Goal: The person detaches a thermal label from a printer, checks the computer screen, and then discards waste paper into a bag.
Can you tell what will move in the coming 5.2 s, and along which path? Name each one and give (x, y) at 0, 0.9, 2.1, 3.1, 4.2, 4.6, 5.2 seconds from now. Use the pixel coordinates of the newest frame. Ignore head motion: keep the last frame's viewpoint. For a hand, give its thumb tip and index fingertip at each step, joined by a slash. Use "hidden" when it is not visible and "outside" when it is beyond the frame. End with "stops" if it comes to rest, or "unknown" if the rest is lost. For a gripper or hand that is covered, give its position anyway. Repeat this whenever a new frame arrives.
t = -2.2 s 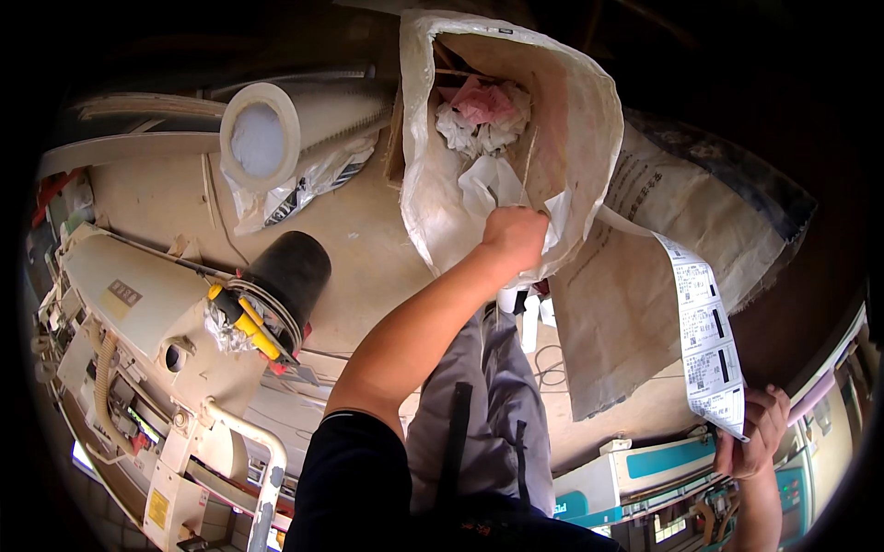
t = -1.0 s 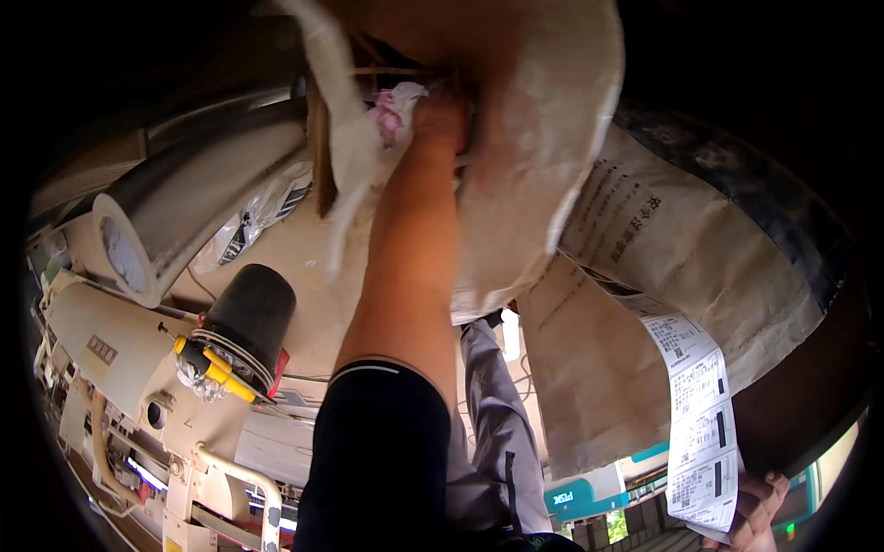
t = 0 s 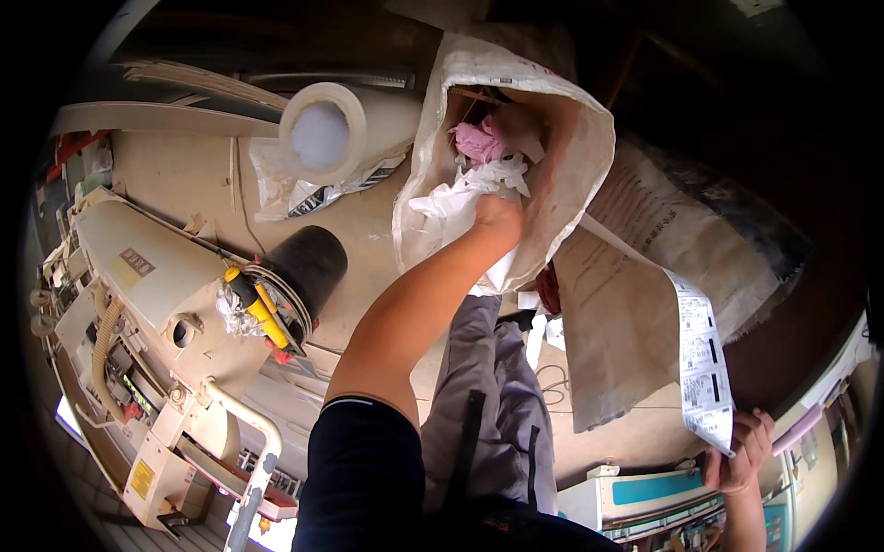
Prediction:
long strip of printed thermal labels: (698, 338) (698, 354) outside outside outside outside outside
white woven waste sack: (500, 166) (485, 179) (500, 175) stops
crumpled white waste paper: (467, 196) (480, 177) stops
left hand: (508, 225)/(508, 228) (465, 265)/(466, 264) outside outside outside outside outside
right hand: (718, 447)/(725, 435) (719, 416)/(732, 420) outside outside (629, 537)/(630, 535) outside outside

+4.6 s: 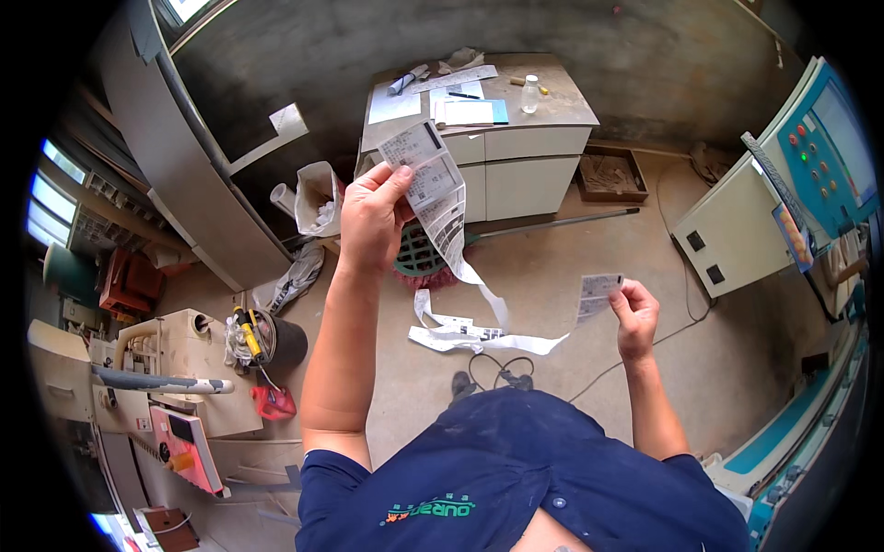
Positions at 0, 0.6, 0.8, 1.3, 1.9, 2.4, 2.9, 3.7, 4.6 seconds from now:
long strip of printed thermal labels: (453, 248) (483, 253) (493, 256) (528, 251) (542, 249) (544, 242) (481, 218) (570, 238) (532, 280)
left hand: (405, 168)/(422, 158) (455, 194)/(483, 176) (464, 198)/(492, 179) (504, 202)/(528, 187) (536, 221)/(545, 189) (542, 246)/(553, 245) (459, 157)/(484, 155) (540, 324)/(542, 309) (551, 261)/(554, 246)
right hand: (612, 292)/(610, 289) (564, 263)/(563, 259) (563, 261)/(561, 256) (568, 231)/(567, 228) (578, 212)/(576, 212) (575, 207)/(566, 197) (503, 315)/(493, 303) (619, 160)/(585, 152) (589, 257)/(566, 243)

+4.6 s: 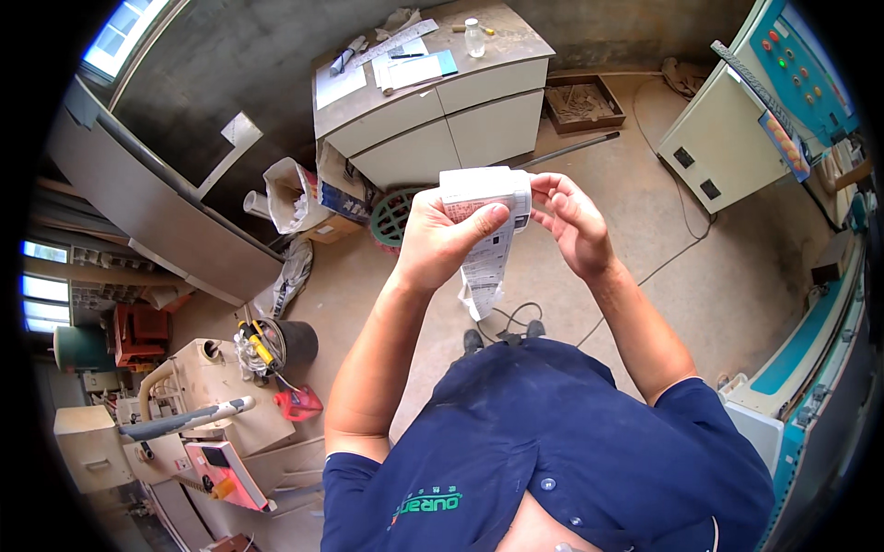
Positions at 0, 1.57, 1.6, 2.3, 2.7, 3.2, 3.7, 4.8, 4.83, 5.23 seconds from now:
long strip of printed thermal labels: (490, 235) (425, 192) (424, 187) (413, 174) (403, 161) (300, 200) (269, 260) (378, 279) (381, 290) (339, 275)
left hand: (506, 210)/(509, 192) (313, 30)/(332, 27) (308, 30)/(326, 27) (271, 21)/(296, 14) (247, 26)/(280, 8) (115, 151)/(149, 93) (81, 248)/(128, 163) (297, 256)/(290, 240) (306, 261)/(298, 235) (335, 341)/(392, 250)
right hand: (555, 195)/(529, 184) (506, 264)/(486, 252) (507, 264)/(487, 252) (522, 255)/(505, 250) (506, 229)/(490, 217) (424, 241)/(414, 200) (379, 236)/(380, 231) (401, 308)/(393, 301) (394, 307)/(387, 300) (312, 266)/(306, 261)

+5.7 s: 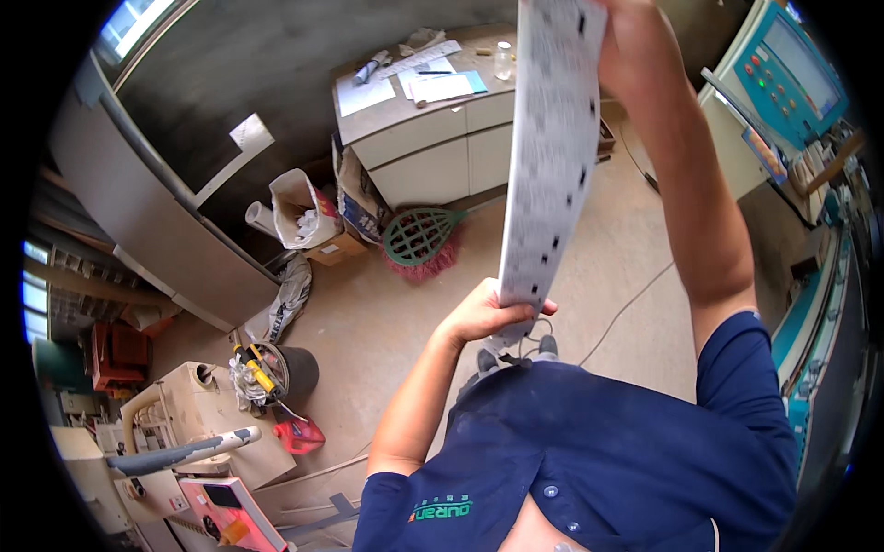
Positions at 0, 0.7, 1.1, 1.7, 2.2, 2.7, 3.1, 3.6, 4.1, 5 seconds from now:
long strip of printed thermal labels: (550, 166) (501, 261) (496, 255) (472, 277) (406, 273) (411, 257) (485, 240) (512, 228) (524, 207) (484, 207)
left hand: (538, 309)/(550, 302) (511, 230)/(531, 221) (511, 261)/(524, 211) (469, 259)/(480, 231) (294, 192)/(305, 172) (296, 168)/(310, 149) (372, 208)/(373, 226) (458, 241)/(517, 191) (521, 245)/(542, 216) (468, 157)/(488, 155)
right hand: outside (530, 304)/(503, 285) (519, 304)/(505, 303) (499, 318)/(489, 318) (517, 348)/(505, 342) (521, 335)/(509, 330) (525, 283)/(507, 276) (511, 131)/(482, 137) (537, 89)/(498, 91) (531, 142)/(495, 161)

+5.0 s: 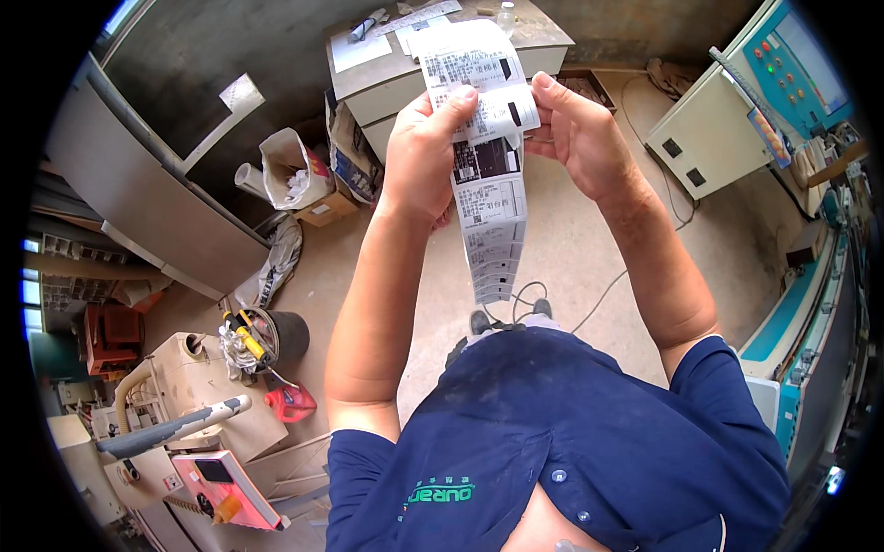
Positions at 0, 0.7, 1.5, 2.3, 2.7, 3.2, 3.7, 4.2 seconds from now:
long strip of printed thermal labels: (486, 145) (531, 211) (486, 183) (380, 160) (356, 114) (312, 98) (318, 102) (308, 111)
left hand: (471, 91)/(491, 91) (499, 213)/(527, 217) (488, 206)/(489, 181) (379, 158)/(376, 144) (348, 117)/(357, 117) (305, 97)/(322, 94) (313, 104)/(328, 101) (304, 114)/(315, 112)
right hand: (539, 79)/(498, 100) (528, 178)/(524, 152) (503, 214)/(486, 191) (387, 142)/(375, 128) (359, 105)/(356, 96) (322, 92)/(313, 87) (321, 98)/(322, 90) (307, 105)/(315, 93)

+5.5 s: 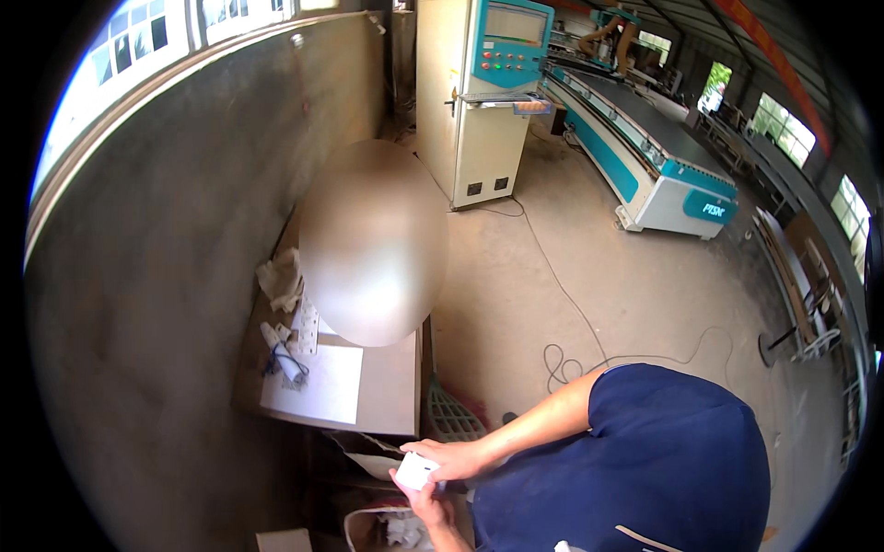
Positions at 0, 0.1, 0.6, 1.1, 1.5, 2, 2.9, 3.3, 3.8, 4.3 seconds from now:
long strip of printed thermal labels: (416, 472) (410, 466) (427, 430) (465, 383) (477, 364) (366, 481) (399, 533) (399, 533) hidden hidden
left hand: (431, 484)/(393, 468) (429, 476)/(390, 460) (432, 422)/(439, 403) (495, 357)/(469, 353) (517, 345)/(505, 338) (401, 473)/(385, 474) (440, 513)/(441, 518) (519, 468)/(504, 474) (541, 397)/(533, 406) (590, 304)/(585, 308)
right hand: (432, 479)/(403, 448) (429, 471)/(401, 439) (465, 406)/(452, 399) (522, 365)/(498, 330) (524, 341)/(514, 325) (518, 363)/(498, 345) (527, 423)/(509, 416) (591, 385)/(577, 379) (654, 350)/(651, 344) (680, 304)/(675, 313)

